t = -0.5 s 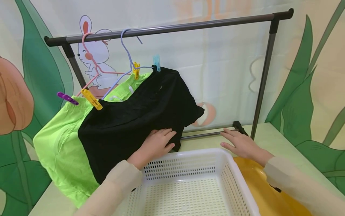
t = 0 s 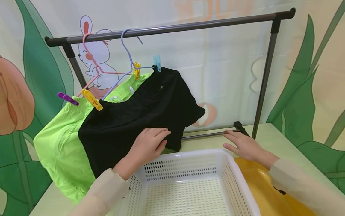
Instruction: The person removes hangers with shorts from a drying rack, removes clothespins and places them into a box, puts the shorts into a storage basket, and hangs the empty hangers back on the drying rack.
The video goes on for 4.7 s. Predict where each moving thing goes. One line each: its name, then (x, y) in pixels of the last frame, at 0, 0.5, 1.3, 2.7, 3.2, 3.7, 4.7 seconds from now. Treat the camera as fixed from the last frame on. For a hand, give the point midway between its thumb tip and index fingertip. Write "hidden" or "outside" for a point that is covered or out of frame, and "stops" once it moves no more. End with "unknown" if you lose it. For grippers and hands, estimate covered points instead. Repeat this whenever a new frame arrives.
left hand: (165, 133) (152, 132) (129, 127) (94, 113) (94, 111) (99, 112) (103, 113)
right hand: (214, 136) (214, 137) (214, 139) (217, 139) (218, 140) stops

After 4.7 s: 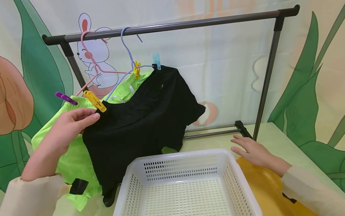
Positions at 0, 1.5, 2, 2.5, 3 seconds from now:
blue wire hanger: (133, 65) (137, 60) (136, 55) (134, 49) (132, 42)
light blue clothespin: (157, 61) (163, 57) (164, 52) (165, 47) (167, 41)
yellow clothespin: (95, 101) (99, 98) (92, 94) (85, 89) (77, 84)
right hand: (221, 141) (221, 141) (223, 141) (225, 139) (229, 132)

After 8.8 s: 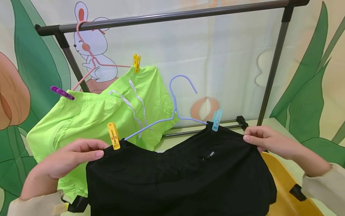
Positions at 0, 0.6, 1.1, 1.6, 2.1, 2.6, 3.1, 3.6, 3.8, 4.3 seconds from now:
blue wire hanger: (176, 113) (177, 117) (178, 120) (177, 123) stops
light blue clothespin: (217, 120) (215, 123) (215, 125) (213, 128) (212, 129) (210, 129) stops
yellow clothespin: (114, 136) (121, 136) (125, 138) (126, 141) (128, 142) (130, 142) (131, 141) (130, 140) stops
left hand: (110, 147) (117, 146) (123, 146) (123, 147) (126, 147) (128, 149) (128, 147) (128, 145) stops
right hand: (233, 137) (231, 139) (229, 139) (226, 142) (225, 142) (224, 141) (219, 135) (212, 126) (210, 123) (206, 121)

